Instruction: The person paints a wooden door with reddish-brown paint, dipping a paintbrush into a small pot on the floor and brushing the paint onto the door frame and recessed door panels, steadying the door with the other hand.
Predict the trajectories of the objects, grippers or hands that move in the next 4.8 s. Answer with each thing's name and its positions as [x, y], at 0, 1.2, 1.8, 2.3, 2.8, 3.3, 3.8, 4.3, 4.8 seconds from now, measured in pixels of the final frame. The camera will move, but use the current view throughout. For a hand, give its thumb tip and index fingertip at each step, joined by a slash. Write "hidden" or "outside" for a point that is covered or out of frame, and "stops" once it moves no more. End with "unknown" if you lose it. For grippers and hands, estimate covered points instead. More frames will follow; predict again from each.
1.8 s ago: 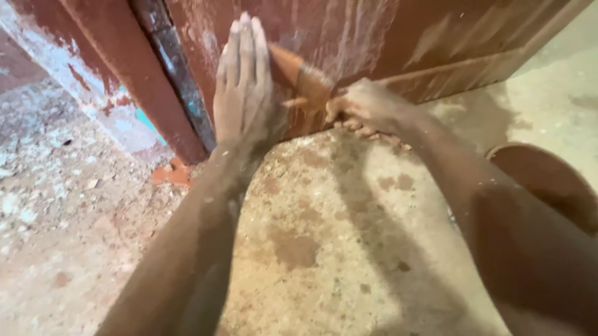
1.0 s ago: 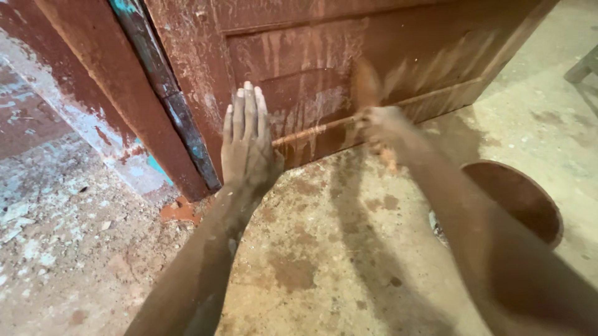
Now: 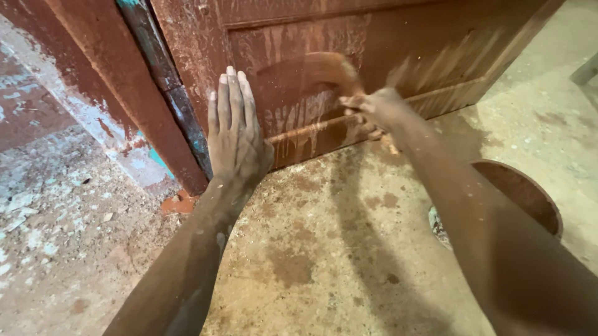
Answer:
wide paintbrush: [353, 89] [315, 106] [369, 81] [289, 101] [379, 67] [286, 90] [345, 80] [314, 96] [334, 94]
left hand: [251, 142]/[237, 79] [245, 134]/[241, 76] [233, 135]/[220, 72] [223, 123]/[194, 60] [226, 134]/[205, 68] [226, 137]/[213, 73] [234, 138]/[226, 73] [228, 138]/[210, 72] [221, 136]/[210, 71]
right hand: [349, 101]/[349, 119] [318, 109]/[316, 133] [370, 79]/[356, 100] [289, 107]/[289, 131] [379, 71]/[370, 92] [289, 111]/[287, 121] [352, 86]/[344, 104] [313, 108]/[312, 122] [341, 99]/[334, 121]

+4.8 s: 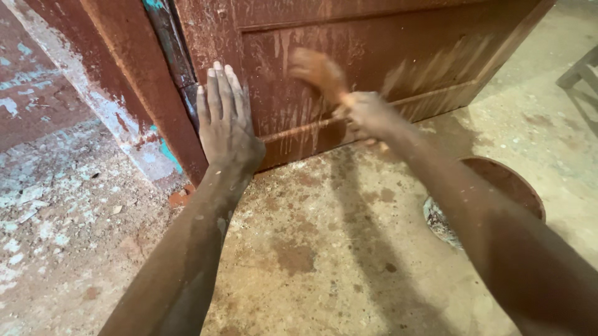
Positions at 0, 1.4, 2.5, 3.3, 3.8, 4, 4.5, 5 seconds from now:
wide paintbrush: [339, 92] [357, 65] [320, 91] [365, 97] [275, 119] [347, 93] [309, 102] [341, 88]
left hand: [235, 130]/[228, 71] [230, 118]/[210, 55] [235, 126]/[213, 67] [233, 119]/[218, 63] [249, 122]/[219, 63] [233, 126]/[223, 62] [234, 124]/[221, 64] [234, 126]/[226, 58]
right hand: [345, 97]/[338, 117] [356, 69]/[350, 84] [321, 95]/[316, 114] [363, 97]/[351, 118] [275, 131]/[283, 139] [346, 105]/[345, 120] [306, 111]/[309, 126] [345, 95]/[339, 114]

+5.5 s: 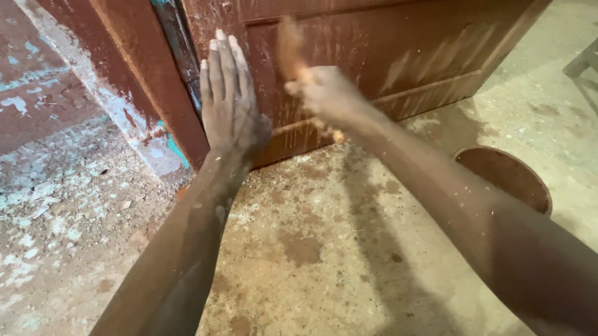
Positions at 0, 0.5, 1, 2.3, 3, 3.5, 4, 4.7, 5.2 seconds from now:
wide paintbrush: [301, 72] [361, 48] [307, 68] [320, 77] [283, 92] [387, 74] [283, 105] [385, 65] [304, 80]
left hand: [243, 112]/[230, 45] [240, 110]/[225, 39] [246, 88]/[229, 18] [247, 118]/[230, 55] [234, 123]/[209, 64] [235, 118]/[229, 61] [235, 116]/[225, 63] [236, 105]/[219, 40] [224, 109]/[204, 47]
right hand: [296, 82]/[300, 101] [368, 49]/[355, 69] [309, 79]/[309, 95] [330, 88]/[324, 101] [288, 105]/[296, 115] [379, 82]/[385, 99] [292, 118]/[295, 129] [384, 71]/[376, 88] [312, 90]/[315, 105]

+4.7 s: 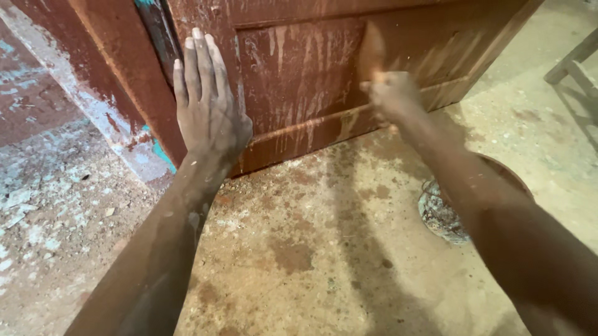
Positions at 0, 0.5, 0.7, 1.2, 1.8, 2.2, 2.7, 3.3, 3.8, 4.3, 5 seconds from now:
wide paintbrush: [376, 73] [295, 87] [384, 67] [326, 106] [304, 137] [345, 111] [350, 121] [290, 150] [375, 122] [290, 147] [315, 148]
left hand: [225, 111]/[207, 45] [213, 115]/[192, 52] [228, 115]/[215, 52] [223, 138]/[230, 82] [243, 164]/[255, 106] [247, 169]/[254, 112] [232, 164]/[247, 115] [228, 151]/[242, 96] [224, 148]/[234, 96] [226, 146]/[238, 92] [232, 137]/[241, 80]
right hand: [375, 78]/[367, 95] [303, 98]/[305, 113] [385, 69]/[374, 91] [327, 113]/[321, 124] [317, 152]/[314, 149] [351, 125]/[348, 130] [348, 122]/[346, 137] [304, 161]/[300, 162] [364, 125]/[363, 138] [294, 157]/[297, 148] [308, 149]/[315, 161]

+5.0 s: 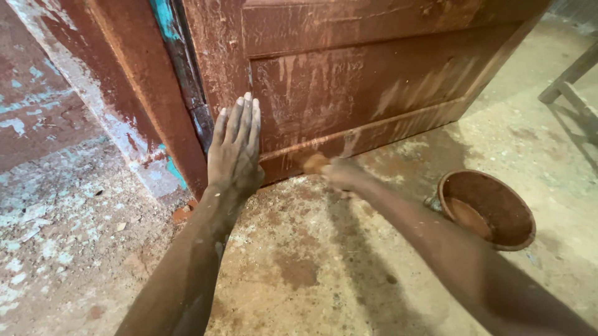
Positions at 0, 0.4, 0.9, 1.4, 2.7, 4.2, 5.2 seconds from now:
wide paintbrush: [320, 165] [302, 109] [294, 160] [281, 107] [390, 90] [324, 138] [329, 161]
left hand: [243, 155]/[254, 103] [240, 152]/[245, 102] [242, 151]/[251, 98] [234, 143]/[232, 92] [279, 133]/[259, 71] [243, 179]/[248, 124] [246, 181]/[256, 133]
right hand: [314, 167]/[320, 178] [302, 124]/[307, 121] [301, 178]/[301, 173] [279, 118]/[286, 120] [387, 86]/[374, 109] [324, 148]/[326, 155] [327, 170]/[326, 175]

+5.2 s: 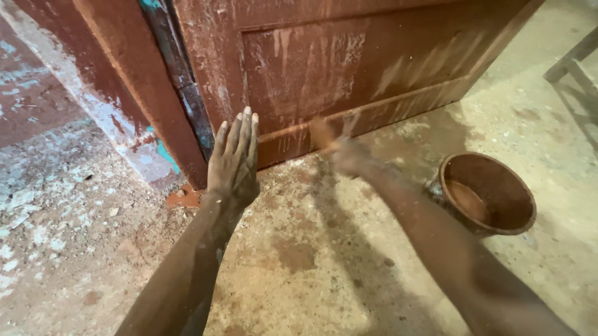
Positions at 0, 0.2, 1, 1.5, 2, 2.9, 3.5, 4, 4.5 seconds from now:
wide paintbrush: [329, 144] [279, 155] [285, 131] [386, 92] [290, 95] [270, 104] [348, 111] [353, 107] [305, 137]
left hand: [243, 166]/[253, 116] [233, 163]/[244, 107] [228, 150]/[220, 91] [249, 136]/[228, 66] [229, 129]/[201, 58] [226, 132]/[219, 76] [224, 142]/[230, 87] [233, 150]/[234, 94] [238, 152]/[243, 100]
right hand: [326, 153]/[325, 159] [286, 163]/[293, 169] [297, 143]/[299, 143] [378, 104]/[379, 92] [304, 108]/[308, 121] [282, 127]/[280, 122] [355, 126]/[348, 122] [361, 127]/[357, 124] [320, 153]/[314, 147]

